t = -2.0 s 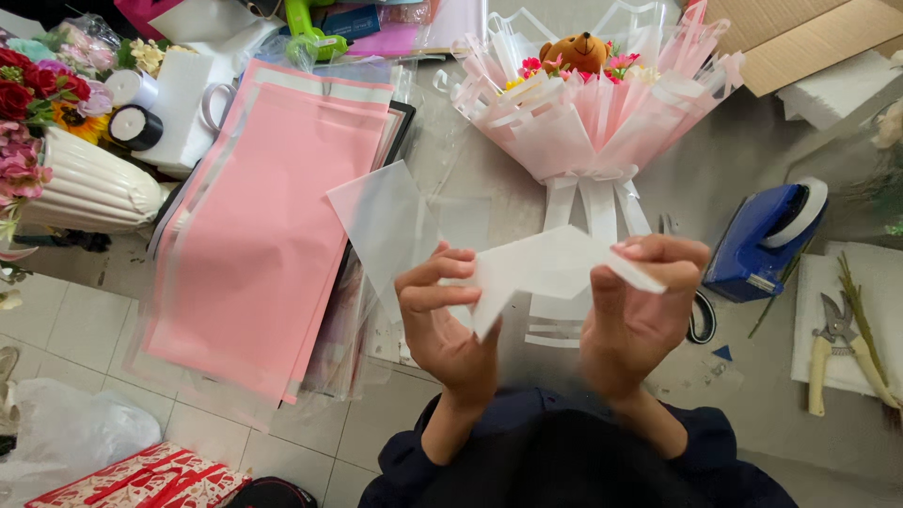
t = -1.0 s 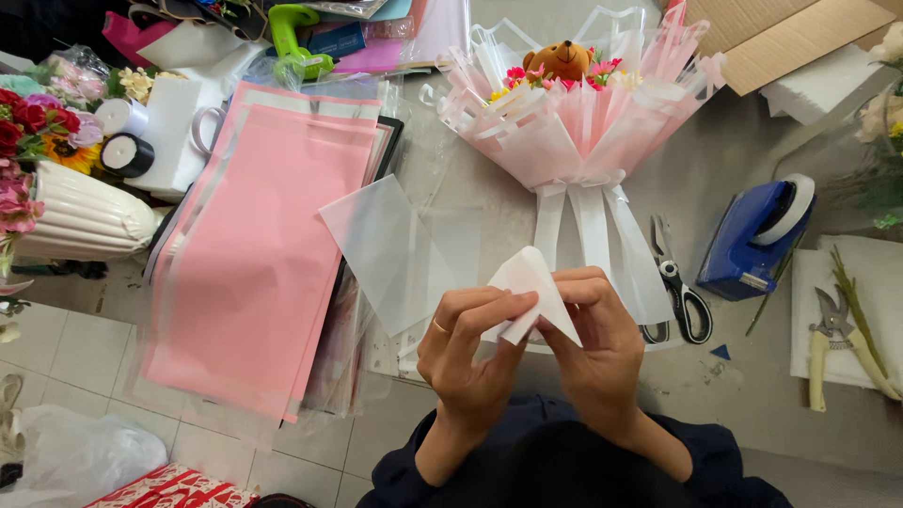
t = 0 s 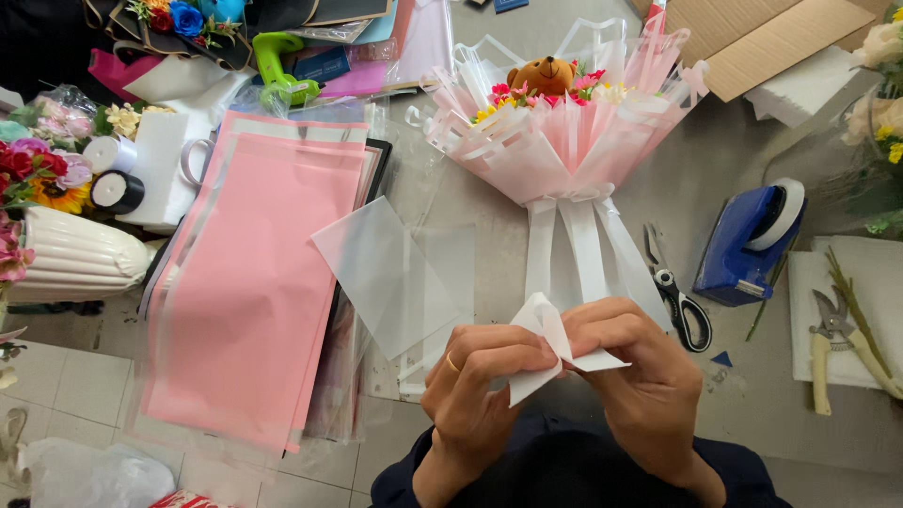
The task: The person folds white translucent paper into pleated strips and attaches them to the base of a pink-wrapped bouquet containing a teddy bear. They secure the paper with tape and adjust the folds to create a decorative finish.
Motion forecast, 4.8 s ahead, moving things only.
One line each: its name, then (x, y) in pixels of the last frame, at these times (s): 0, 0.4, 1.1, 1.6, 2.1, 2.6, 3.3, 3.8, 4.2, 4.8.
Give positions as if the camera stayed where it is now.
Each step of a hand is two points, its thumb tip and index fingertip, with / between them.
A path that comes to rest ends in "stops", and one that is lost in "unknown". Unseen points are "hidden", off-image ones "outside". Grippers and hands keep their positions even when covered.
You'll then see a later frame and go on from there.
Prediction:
white translucent wrapping paper sheet: (547, 343) (556, 339) (564, 337) (554, 333) (544, 348) (552, 316) (545, 327) (537, 331) (543, 319) (548, 334)
left hand: (554, 346)/(542, 360) (561, 352)/(553, 358) (563, 356)/(532, 346) (544, 336)/(500, 332) (537, 356)/(503, 352) (473, 295)/(460, 302) (518, 347)/(532, 333) (551, 344)/(532, 343) (542, 332)/(534, 330) (557, 344)/(534, 355)
right hand: (562, 353)/(566, 353) (576, 361)/(575, 366) (570, 356)/(578, 345) (559, 351)/(575, 345) (543, 384)/(553, 373) (613, 285)/(649, 293) (557, 348)/(565, 340) (553, 355)/(563, 340) (555, 337)/(563, 334) (567, 348)/(566, 342)

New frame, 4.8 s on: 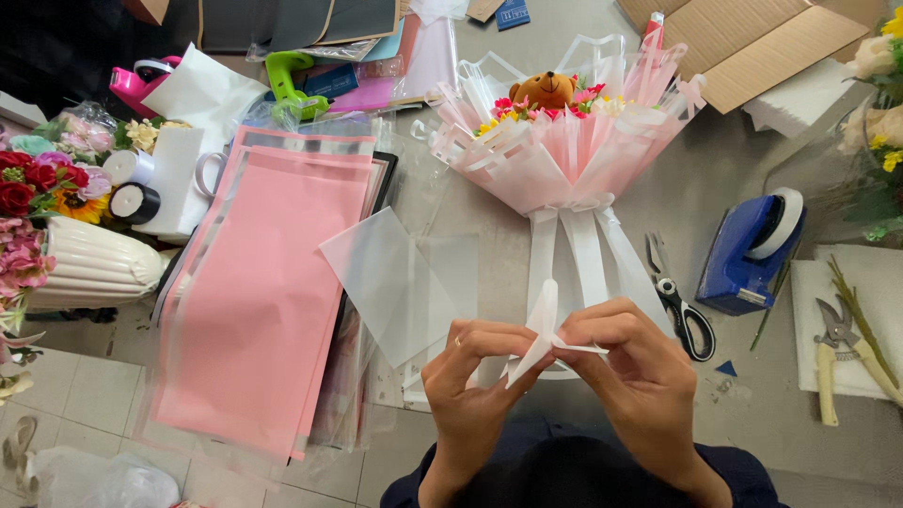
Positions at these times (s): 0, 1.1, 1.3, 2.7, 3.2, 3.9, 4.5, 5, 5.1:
white translucent wrapping paper sheet: (546, 336) (557, 348) (560, 347) (501, 281) (488, 272) (495, 288) (486, 292) (472, 306) (469, 306)
left hand: (554, 345)/(532, 356) (555, 352)/(505, 321) (553, 345)/(493, 312) (390, 236)/(396, 243) (398, 227)/(404, 231) (412, 233)/(410, 243) (398, 236)/(404, 231) (399, 243)/(404, 241) (397, 245)/(403, 245)
right hand: (565, 350)/(563, 344) (568, 346)/(579, 312) (566, 335)/(567, 326) (625, 316)/(629, 284) (599, 289)/(611, 307) (585, 351)/(584, 359) (590, 335)/(596, 320) (577, 355)/(578, 353) (573, 354)/(578, 339)

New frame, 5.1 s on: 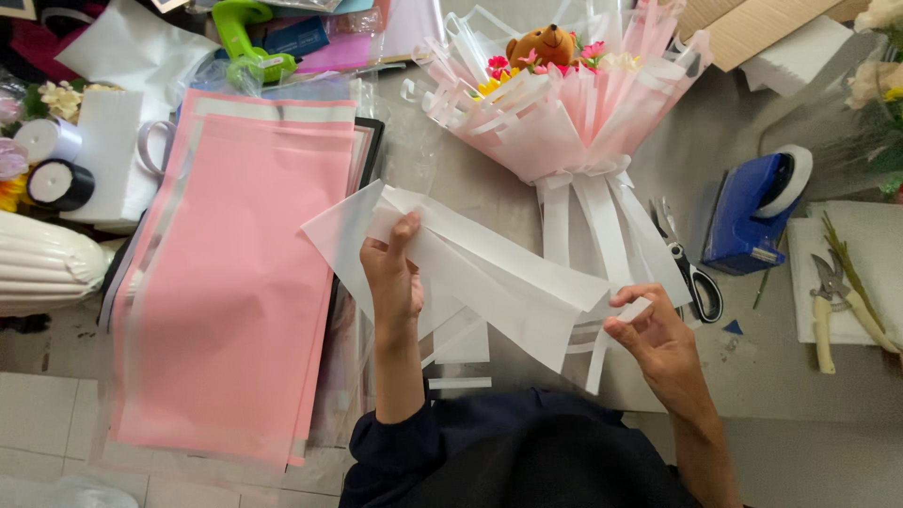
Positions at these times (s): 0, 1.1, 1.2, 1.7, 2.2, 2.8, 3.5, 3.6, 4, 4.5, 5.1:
white translucent wrapping paper sheet: (497, 279) (521, 316) (521, 316) (529, 332) (511, 333) (535, 326) (466, 241) (464, 236) (454, 241) (458, 221) (496, 233)
left hand: (413, 215)/(417, 216) (513, 271)/(497, 273) (510, 270)/(496, 268) (519, 280)/(503, 273) (514, 282)/(500, 271) (543, 275)/(518, 279) (380, 175)/(384, 180) (378, 174)/(385, 178) (371, 173)/(373, 175) (375, 162)/(375, 166) (422, 170)/(419, 173)
right hand: (610, 323)/(612, 307) (522, 266)/(515, 259) (519, 263)/(516, 258) (527, 274)/(523, 263) (518, 294)/(520, 271) (540, 248)/(542, 246) (591, 287)/(594, 282) (597, 283)/(602, 290) (554, 324)/(597, 301) (559, 286)/(558, 285) (603, 279)/(604, 290)

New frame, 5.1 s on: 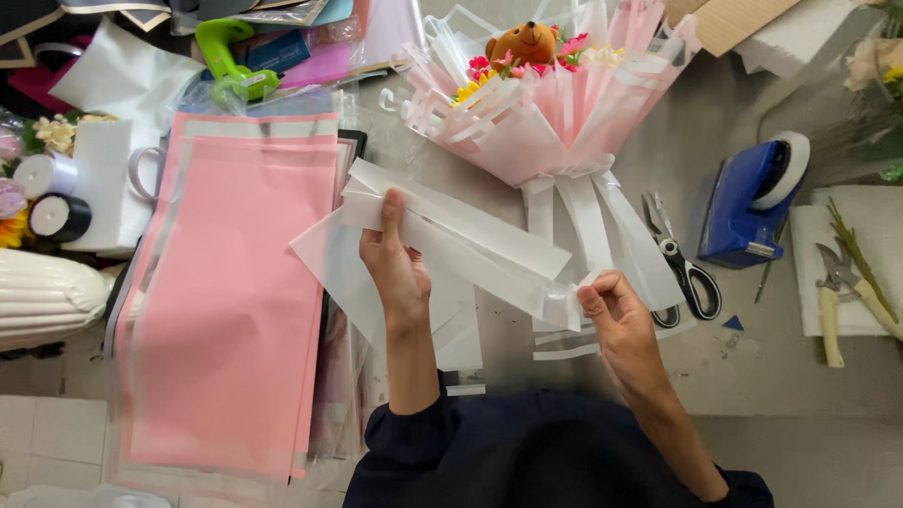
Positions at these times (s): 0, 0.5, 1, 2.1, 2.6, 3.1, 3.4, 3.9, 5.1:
white translucent wrapping paper sheet: (473, 247) (550, 295) (569, 286) (616, 300) (632, 319) (626, 327) (625, 336) (602, 334) (583, 311)
left hand: (393, 190)/(392, 191) (541, 203)/(539, 201) (583, 213)/(584, 202) (647, 220)/(645, 218) (656, 240)/(602, 241) (638, 247)/(589, 259) (634, 253)/(615, 262) (620, 257)/(572, 262) (594, 250)/(559, 257)
right hand: (587, 288)/(588, 299) (781, 251)/(782, 243) (780, 239)/(781, 241) (801, 269)/(803, 262) (662, 267)/(702, 244) (656, 263)/(705, 246) (647, 270)/(693, 251) (624, 264)/(657, 229) (596, 248)/(629, 225)

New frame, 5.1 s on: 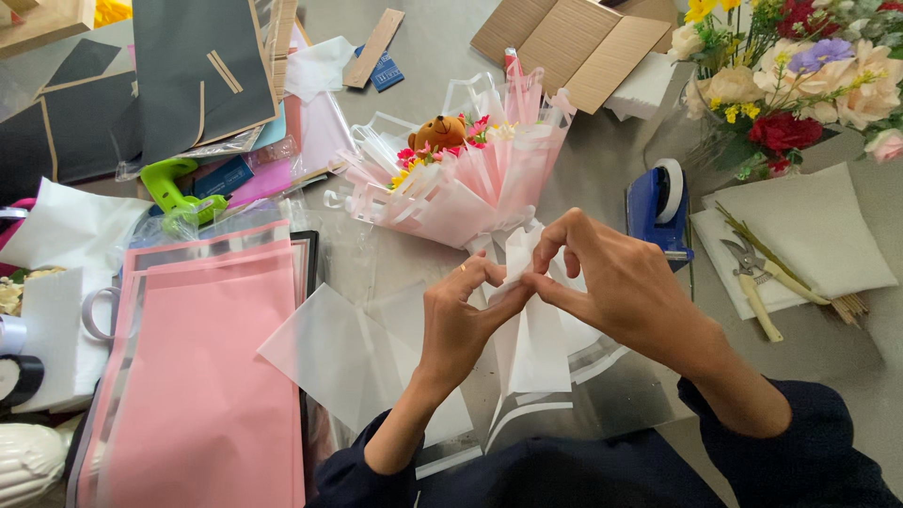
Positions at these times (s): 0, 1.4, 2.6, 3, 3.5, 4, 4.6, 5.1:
white translucent wrapping paper sheet: (535, 339) (506, 341) (503, 324) (499, 344) (503, 347) (500, 349) (518, 354) (516, 354)
left hand: (530, 285)/(502, 298) (474, 278)/(473, 286) (466, 250)/(467, 250) (452, 268)/(457, 268) (459, 270)/(461, 272) (448, 277)/(449, 280) (465, 279)/(463, 282) (462, 283)/(461, 284)
right hand: (530, 282)/(549, 258) (481, 281)/(491, 274) (477, 246)/(483, 241) (628, 215)/(631, 217) (683, 235)/(680, 240) (686, 297)/(700, 295) (493, 289)/(479, 235) (480, 284)/(473, 241)

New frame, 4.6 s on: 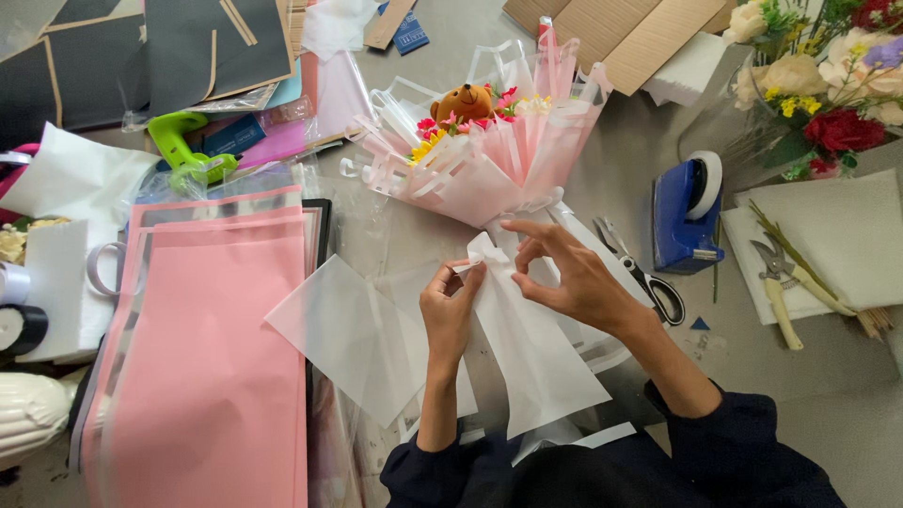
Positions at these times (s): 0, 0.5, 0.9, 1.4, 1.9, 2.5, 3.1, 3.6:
white translucent wrapping paper sheet: (533, 346) (532, 346) (535, 349) (526, 343) (516, 309) (510, 297) stops
left hand: (484, 265)/(480, 267) (480, 268)/(477, 269) (481, 275)/(479, 273) (493, 266)/(494, 269) (488, 233)/(484, 235) (478, 220)/(475, 225) stops
right hand: (515, 279)/(506, 221) (501, 271)/(497, 226) (499, 264)/(509, 219) (514, 257)/(520, 257) (507, 224)/(517, 220) (500, 210)/(514, 213) (497, 210)/(517, 207) (516, 209)/(538, 207)

